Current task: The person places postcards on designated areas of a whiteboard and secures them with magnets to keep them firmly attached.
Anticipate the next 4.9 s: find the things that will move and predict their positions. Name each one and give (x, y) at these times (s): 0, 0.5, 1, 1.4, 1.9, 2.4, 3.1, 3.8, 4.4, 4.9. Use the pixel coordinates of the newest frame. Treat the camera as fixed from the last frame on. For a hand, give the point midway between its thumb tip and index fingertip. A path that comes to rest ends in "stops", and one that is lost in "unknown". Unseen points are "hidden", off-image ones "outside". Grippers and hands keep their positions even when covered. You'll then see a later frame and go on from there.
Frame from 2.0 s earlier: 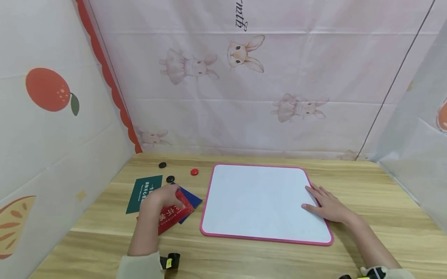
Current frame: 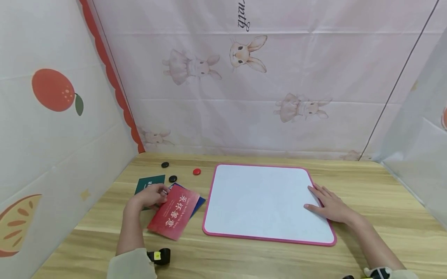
red postcard: (174, 212) (181, 206) (184, 203) (185, 199) (185, 199) (188, 196) (198, 190) (212, 187) (220, 188) (223, 190)
left hand: (165, 196) (171, 191) (171, 189) (172, 186) (172, 185) (175, 183) (185, 179) (197, 176) (206, 178) (210, 178)

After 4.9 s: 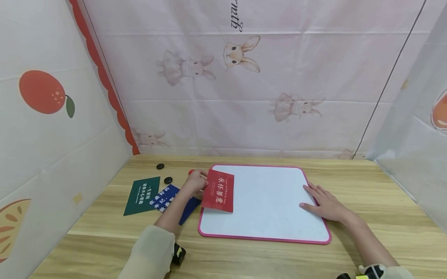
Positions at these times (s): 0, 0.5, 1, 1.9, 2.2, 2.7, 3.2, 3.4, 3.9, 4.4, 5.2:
left hand: (205, 179) (208, 180) (209, 181) (208, 184) (209, 183) (207, 177) (197, 167) (192, 168) (190, 176) (190, 174) (194, 174)

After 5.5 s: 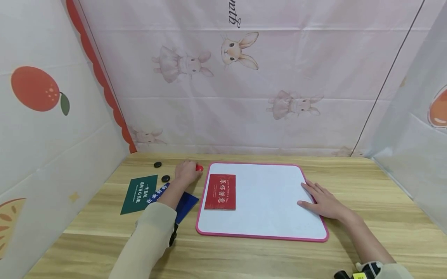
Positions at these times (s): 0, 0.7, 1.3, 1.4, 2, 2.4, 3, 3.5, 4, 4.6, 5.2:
red round magnet: (200, 168) (207, 167) (213, 168) (214, 169) (220, 173) stops
left hand: (197, 169) (204, 167) (210, 169) (211, 169) (217, 173) stops

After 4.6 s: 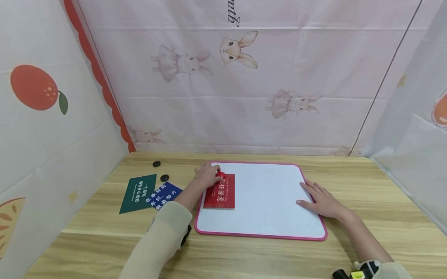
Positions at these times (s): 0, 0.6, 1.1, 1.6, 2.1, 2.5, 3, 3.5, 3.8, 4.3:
blue postcard: (168, 196) (168, 196) (168, 196) (178, 198) (177, 200) (178, 198) (176, 194) (179, 192) stops
left hand: (218, 175) (206, 164) (191, 176) (174, 198) (177, 200) (180, 202) (176, 190) (177, 188) (172, 185) (167, 183)

